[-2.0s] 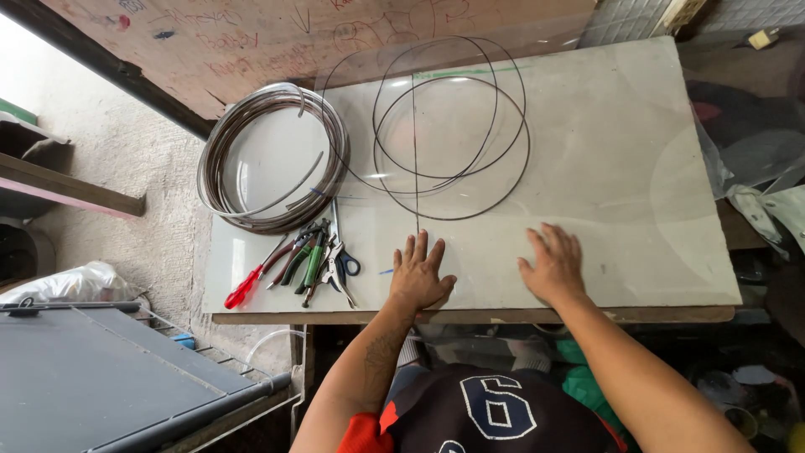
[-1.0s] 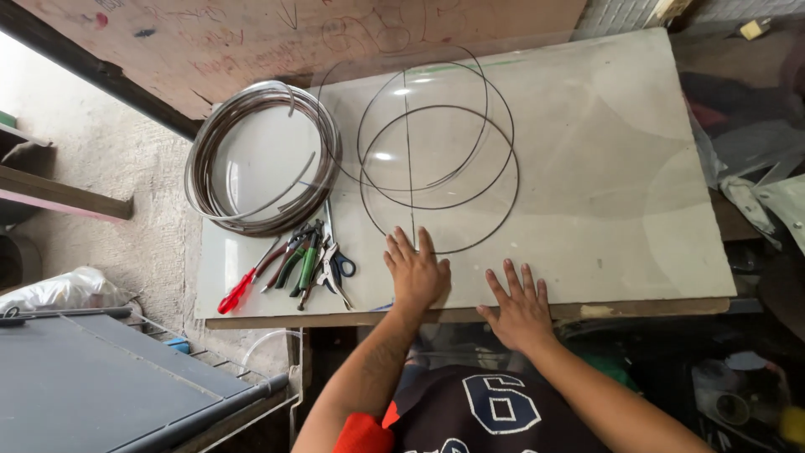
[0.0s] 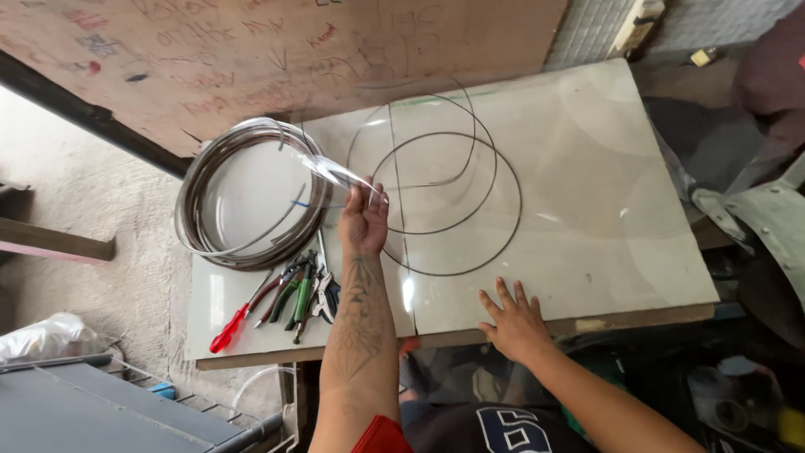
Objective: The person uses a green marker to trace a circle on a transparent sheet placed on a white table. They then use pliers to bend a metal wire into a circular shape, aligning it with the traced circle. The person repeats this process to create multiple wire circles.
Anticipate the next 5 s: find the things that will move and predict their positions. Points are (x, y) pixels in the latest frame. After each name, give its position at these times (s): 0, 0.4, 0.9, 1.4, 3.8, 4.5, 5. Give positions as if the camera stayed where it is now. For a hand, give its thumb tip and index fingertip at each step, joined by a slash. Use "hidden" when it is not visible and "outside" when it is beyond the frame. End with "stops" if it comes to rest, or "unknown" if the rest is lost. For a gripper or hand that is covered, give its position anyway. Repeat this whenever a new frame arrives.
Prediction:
clear plastic sheet with a double-traced circle: (415, 136) (423, 130) (438, 142) stops
left hand: (357, 188)/(359, 183) (385, 194)/(377, 180) (423, 200)/(422, 214) (475, 314)/(466, 284) (480, 311)/(462, 290) (494, 317)/(472, 292) (504, 318)/(474, 286)
right hand: (481, 325)/(483, 294) (478, 322)/(479, 288) (478, 319)/(480, 286) (498, 315)/(497, 284) outside outside unknown

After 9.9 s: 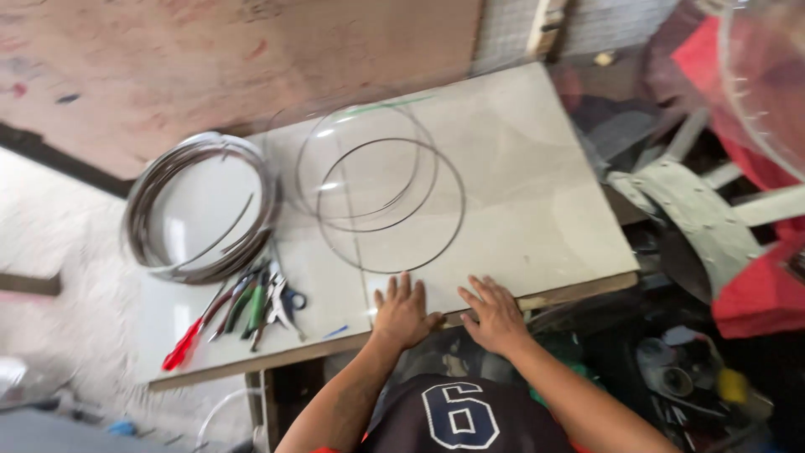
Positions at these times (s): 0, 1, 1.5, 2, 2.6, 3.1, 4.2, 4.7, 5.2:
clear plastic sheet with a double-traced circle: (367, 160) (367, 160) (360, 152) (368, 150) (372, 141) (377, 139) (367, 117) (367, 102) (359, 84)
clear plastic sheet with a traced circle: (376, 166) (376, 166) (370, 143) stops
clear plastic sheet with a bold traced circle: (398, 205) (393, 182) (391, 173) stops
left hand: (442, 314)/(419, 282) (407, 285)/(382, 253) (401, 275)/(373, 238) (390, 273)/(369, 250) (345, 228)/(334, 212) (347, 198)/(350, 198) (339, 187)/(344, 178) (357, 162)/(359, 157) (396, 135)/(360, 117)
right hand: (466, 317)/(461, 292) (445, 292)/(451, 266) (436, 284)/(445, 258) (433, 281)/(443, 255) (428, 296)/(443, 253) (428, 295)/(443, 253) (427, 292)/(443, 250) (426, 293)/(443, 251) (429, 301)/(445, 256)

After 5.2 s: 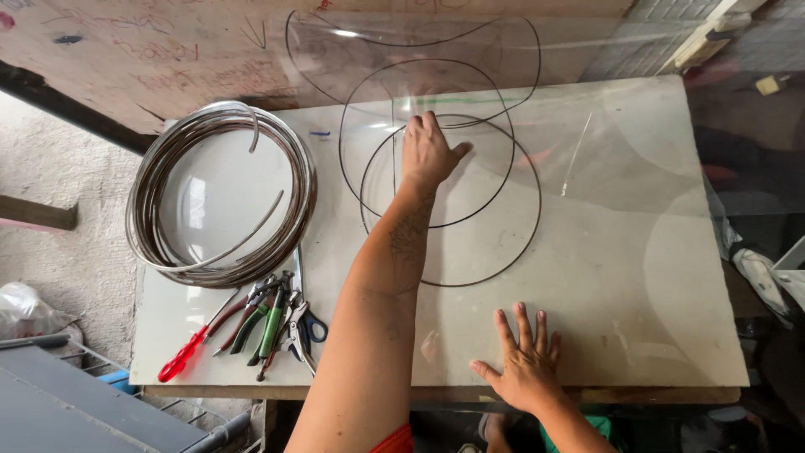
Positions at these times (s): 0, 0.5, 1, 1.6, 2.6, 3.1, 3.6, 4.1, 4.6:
clear plastic sheet with a double-traced circle: (440, 78) (450, 86) (436, 83) (437, 70) (455, 50) (464, 11) (419, 97) (415, 72) (407, 79)
clear plastic sheet with a bold traced circle: (459, 200) (459, 200) (459, 200) (459, 200) (459, 200) (459, 200) (459, 200) (463, 204) (451, 241)
left hand: (471, 149)/(431, 118) (510, 91)/(436, 130) (419, 128)/(456, 135) (469, 146)/(458, 121) (514, 124)/(526, 99) (597, 10)/outside (485, 148)/(474, 160) (491, 95)/(457, 78) (458, 134)/(456, 134)

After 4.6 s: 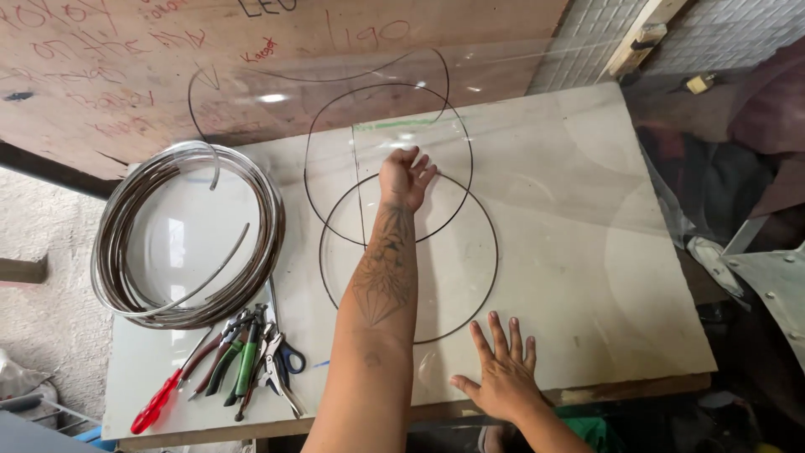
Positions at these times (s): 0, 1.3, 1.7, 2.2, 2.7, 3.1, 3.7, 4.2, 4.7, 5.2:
clear plastic sheet with a double-traced circle: (352, 107) (360, 133) (360, 133) (355, 132) (354, 105) (362, 142) (355, 120) (369, 132) (356, 54) (337, 39)
clear plastic sheet with a bold traced circle: (416, 258) (419, 299) (418, 291) stops
left hand: (412, 154)/(410, 154) (433, 410)/(419, 374) (438, 415)/(419, 370) (441, 417)/(421, 372) (420, 398)/(416, 367) (424, 378)/(415, 368) (424, 377)/(417, 370) (427, 381)/(419, 364) (419, 389)/(418, 366) (415, 400)/(417, 366)
right hand: (454, 378)/(475, 324) (458, 373)/(478, 317) (507, 308)/(523, 274) (493, 215)/(514, 193) (483, 170)/(495, 153) (494, 128)/(506, 105) (501, 97)/(491, 113) (527, 112)/(494, 118) (578, 91)/(541, 91) (537, 61)/(537, 37)

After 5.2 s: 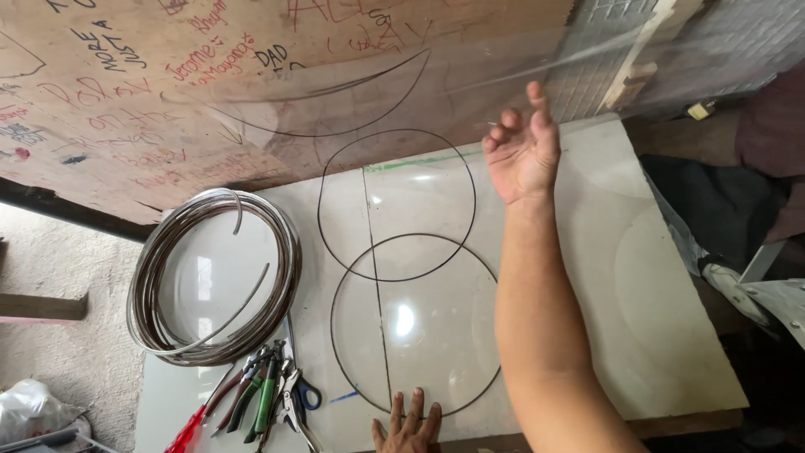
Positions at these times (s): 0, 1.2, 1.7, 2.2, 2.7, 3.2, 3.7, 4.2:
clear plastic sheet with a double-traced circle: (352, 101) (392, 162) (391, 176) (403, 202) stops
left hand: (437, 442)/(437, 405) outside/(441, 405) outside/(438, 405) outside/(442, 404) (451, 435)/(439, 388) (360, 417)/(336, 397) (281, 415)/(261, 412) (334, 398)/(313, 396)
right hand: (537, 112)/(536, 89) (491, 187)/(557, 187) (523, 204)/(586, 209) (501, 386)/(519, 341) (491, 404)/(511, 336) (496, 410)/(518, 340) (497, 413)/(516, 342) (497, 413)/(512, 345)

